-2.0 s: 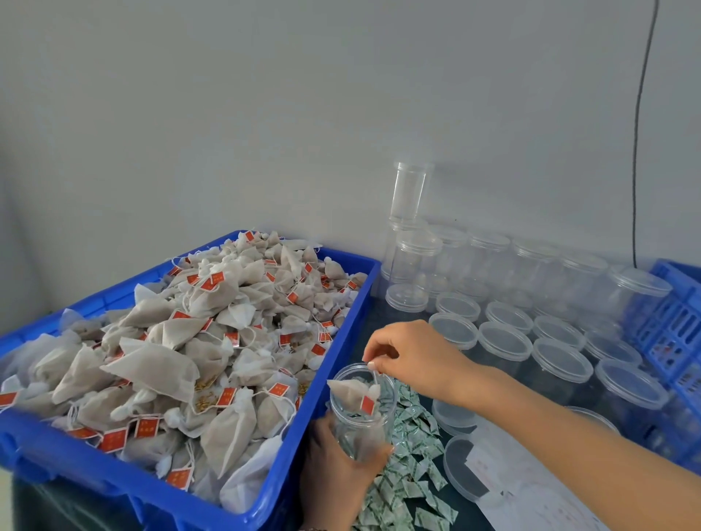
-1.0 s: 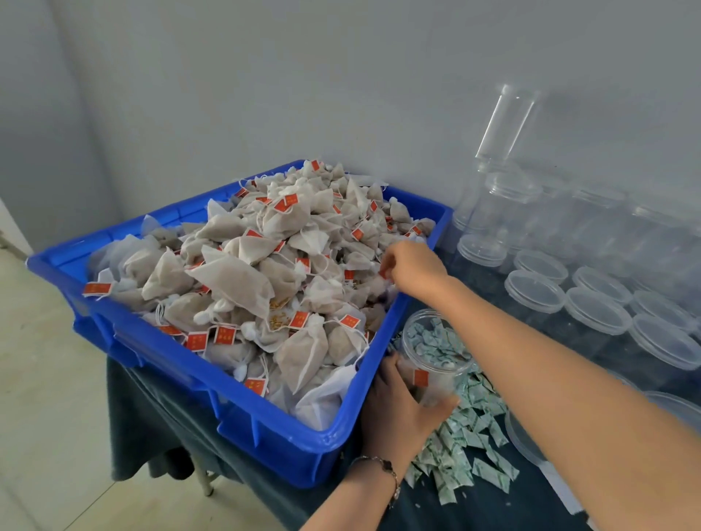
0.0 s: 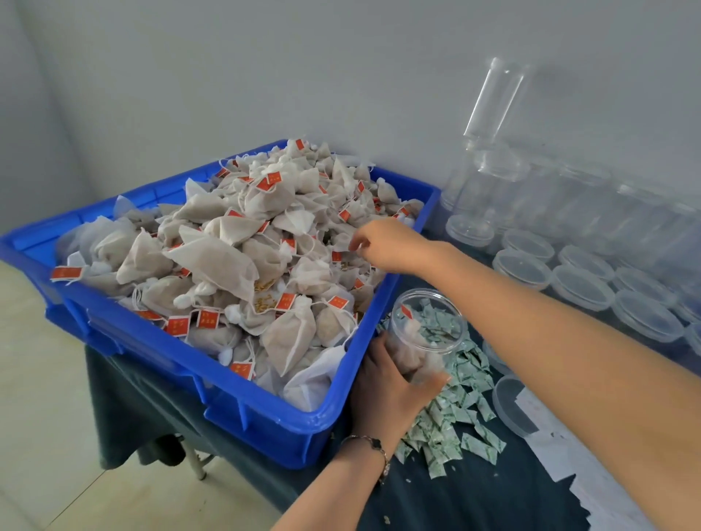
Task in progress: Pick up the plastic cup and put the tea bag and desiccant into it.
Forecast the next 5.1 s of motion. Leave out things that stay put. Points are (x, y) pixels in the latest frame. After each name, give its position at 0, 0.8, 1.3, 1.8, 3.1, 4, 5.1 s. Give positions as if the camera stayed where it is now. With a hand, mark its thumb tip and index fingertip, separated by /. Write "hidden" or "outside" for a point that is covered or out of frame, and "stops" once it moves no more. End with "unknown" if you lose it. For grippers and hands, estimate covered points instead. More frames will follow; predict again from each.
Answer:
clear plastic cup: (423, 339) (422, 340) (421, 341) (423, 341) (426, 334) (536, 418) (559, 454)
white tea bag with orange tag: hidden (414, 244) (423, 347) (423, 346) hidden hidden hidden
white tea bag with orange tag: hidden hidden hidden (353, 248) (430, 332) (540, 425) (561, 458)
left hand: (448, 374)/(386, 338) (449, 375)/(389, 338) (448, 377)/(391, 342) (451, 379)/(389, 335) (458, 370)/(401, 337) (578, 488)/(500, 407) outside/(521, 455)
right hand: (361, 248)/(347, 246) (420, 250)/(430, 247) (353, 257)/(340, 259) (355, 238)/(351, 239) (487, 294)/(468, 283) (599, 382)/(611, 382) outside/(587, 512)

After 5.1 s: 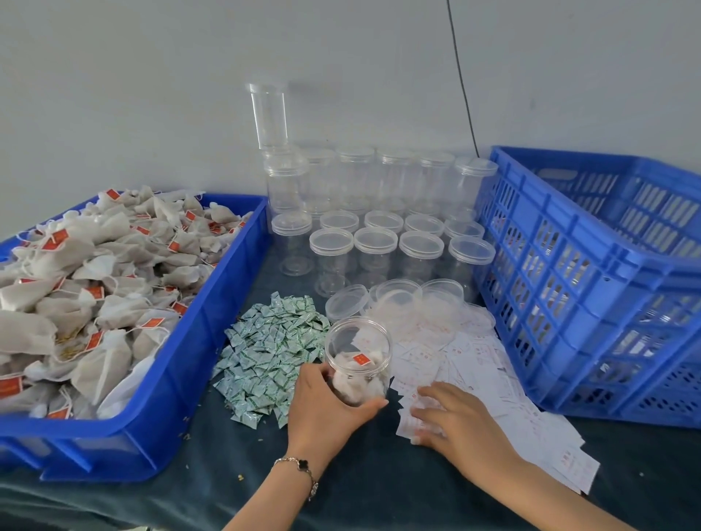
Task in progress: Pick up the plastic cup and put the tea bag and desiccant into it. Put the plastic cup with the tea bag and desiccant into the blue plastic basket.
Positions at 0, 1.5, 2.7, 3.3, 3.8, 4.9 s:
clear plastic cup: (358, 363) (360, 363) (660, 253) (640, 289) (632, 268) hidden
white paper slip: (416, 422) (361, 357) hidden hidden hidden hidden
left hand: (388, 402)/(335, 377) (396, 397)/(348, 367) (661, 250)/(649, 237) (636, 279)/(616, 266) (642, 250)/(635, 230) (290, 217)/(263, 207)
right hand: (406, 429)/(401, 396) (372, 348)/(372, 363) (684, 226)/(695, 225) (652, 277)/(647, 274) (647, 278)/(642, 277) (356, 207)/(350, 194)

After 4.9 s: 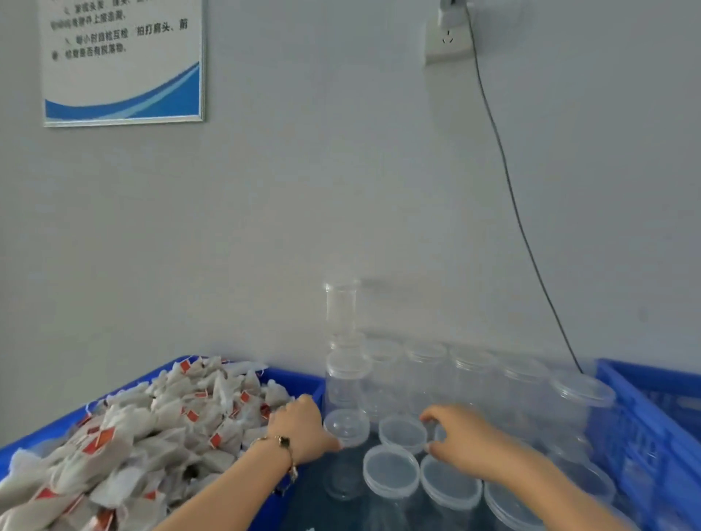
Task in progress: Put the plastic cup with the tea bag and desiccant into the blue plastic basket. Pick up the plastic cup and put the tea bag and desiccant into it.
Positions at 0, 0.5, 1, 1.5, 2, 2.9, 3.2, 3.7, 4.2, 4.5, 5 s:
clear plastic cup: (347, 385) (351, 388) (362, 476) outside outside outside outside outside outside outside outside
round translucent plastic lid: (347, 363) (351, 363) (364, 431) outside outside outside outside hidden hidden hidden hidden
left hand: (342, 439)/(314, 416) (357, 423)/(337, 372) (387, 490)/(350, 416) outside outside outside outside outside/(296, 527) outside outside outside
right hand: (423, 439)/(417, 415) (368, 402)/(367, 367) (405, 483)/(393, 432) outside outside outside/(404, 525) outside/(553, 524) (308, 509)/(308, 475) outside/(127, 523) (166, 503)/(157, 510) (261, 517)/(253, 521)

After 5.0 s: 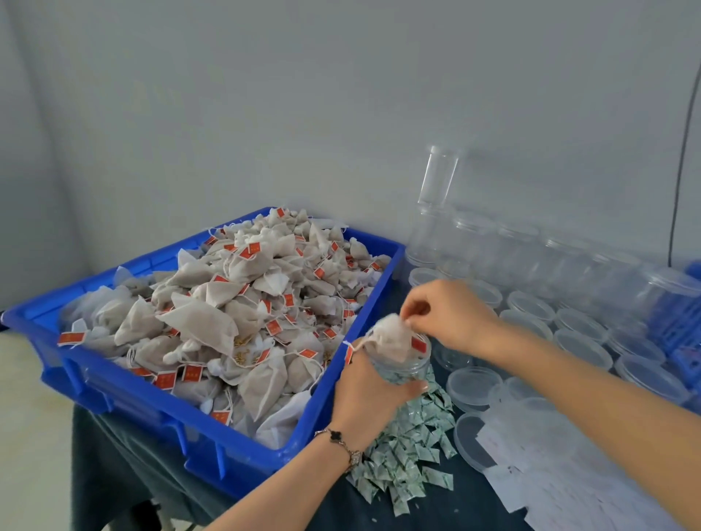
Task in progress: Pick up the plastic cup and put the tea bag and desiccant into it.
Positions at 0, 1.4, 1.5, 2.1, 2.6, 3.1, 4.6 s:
clear plastic cup: (399, 370) (396, 355) (393, 353) (390, 377) (390, 377) (392, 361) (433, 410)
white tea bag with orange tag: (391, 338) (393, 414) (393, 415) (392, 418) (393, 416) hidden hidden
white tea bag with orange tag: hidden (301, 369) (299, 368) (351, 345) (377, 355) (376, 350) hidden
white tea bag with orange tag: hidden hidden hidden hidden hidden (299, 372) (422, 379)
left hand: (430, 383)/(393, 347) (361, 364)/(345, 348) (350, 357)/(334, 343) (417, 389)/(375, 343) (416, 390)/(370, 348) (362, 377)/(347, 364) (463, 429)/(409, 355)
right hand: (404, 315)/(397, 317) (303, 357)/(303, 344) (301, 363)/(299, 354) (394, 251)/(390, 256) (390, 314)/(383, 299) (315, 357)/(308, 353) (398, 345)/(397, 338)

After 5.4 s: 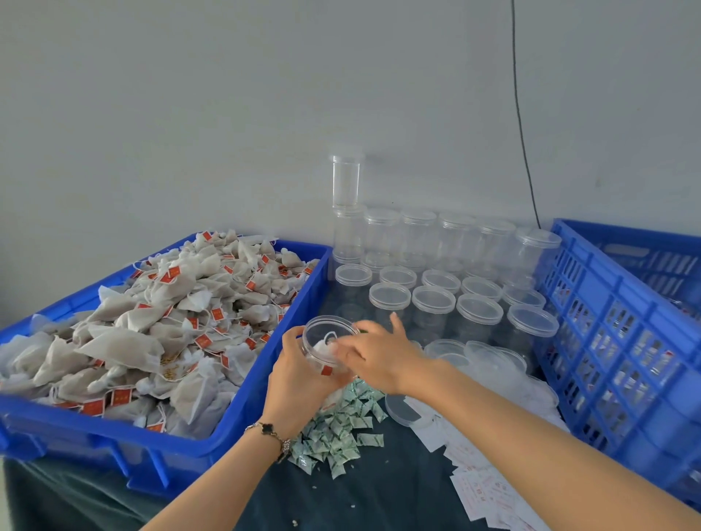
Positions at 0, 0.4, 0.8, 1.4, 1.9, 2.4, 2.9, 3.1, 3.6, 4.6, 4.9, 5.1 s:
clear plastic cup: (330, 359) (312, 361) (338, 362) (425, 423) (426, 420) (423, 420) (422, 420) (423, 419) (423, 419) (452, 388) (625, 279) outside
white tea bag with orange tag: (325, 348) (310, 347) (337, 352) (428, 407) (428, 410) (424, 410) (424, 409) (424, 409) (424, 408) (455, 386) (634, 264) outside
small green desiccant packet: hidden (362, 415) (371, 334) hidden hidden hidden hidden hidden hidden hidden hidden hidden
left hand: (353, 370)/(306, 328) (337, 367)/(285, 329) (362, 377)/(320, 331) (453, 446)/(414, 389) (451, 456)/(418, 394) (451, 454)/(407, 392) (452, 454)/(402, 395) (451, 452)/(402, 396) (452, 454)/(407, 396) (489, 429)/(437, 378) outside/(602, 229) outside
right hand: (335, 340)/(329, 348) (366, 418)/(353, 409) (373, 338)/(374, 339) (431, 388)/(426, 397) (485, 462)/(477, 430) (493, 471)/(501, 467) (483, 464)/(494, 436) (493, 467)/(495, 453) (501, 472)/(505, 466) (482, 377)/(470, 376) (694, 238)/(673, 239) outside

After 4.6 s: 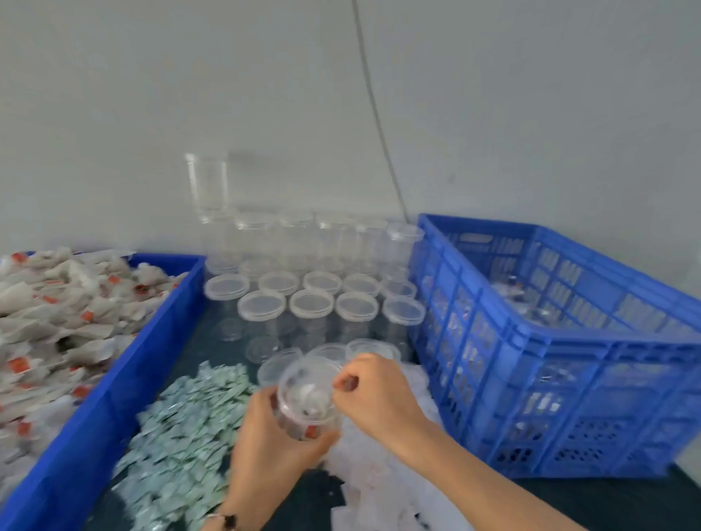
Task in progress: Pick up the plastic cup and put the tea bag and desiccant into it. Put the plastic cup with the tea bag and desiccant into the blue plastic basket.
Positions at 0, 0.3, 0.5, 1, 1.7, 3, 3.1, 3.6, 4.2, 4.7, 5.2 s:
clear plastic cup: (310, 402) (437, 274) (550, 211) (587, 333) (573, 344) hidden hidden hidden hidden hidden hidden
clear plastic cup with lid: (209, 183) (209, 183) (209, 183) (209, 183) (209, 183) (209, 183) (209, 183) (209, 183) (221, 191) (293, 367) (302, 467)
white tea bag with orange tag: (313, 399) (443, 259) (559, 196) hidden hidden hidden hidden hidden hidden hidden hidden
left hand: (343, 438)/(297, 393) (489, 296)/(420, 228) (579, 237)/(545, 178) (594, 331)/(572, 306) (550, 346)/(540, 349) (247, 238)/(254, 195) (221, 241)/(212, 191) (207, 200)/(164, 174) (221, 187)/(194, 165) (298, 425)/(289, 355) (330, 515)/(291, 448)
right hand: (340, 383)/(330, 384) (482, 233)/(471, 234) (602, 187)/(596, 192) (612, 304)/(631, 306) (601, 363)/(598, 370) (352, 244)/(319, 227) (325, 243)/(294, 220) (240, 191)/(239, 179) (251, 185)/(243, 179) (332, 364)/(324, 375) (338, 418)/(331, 432)

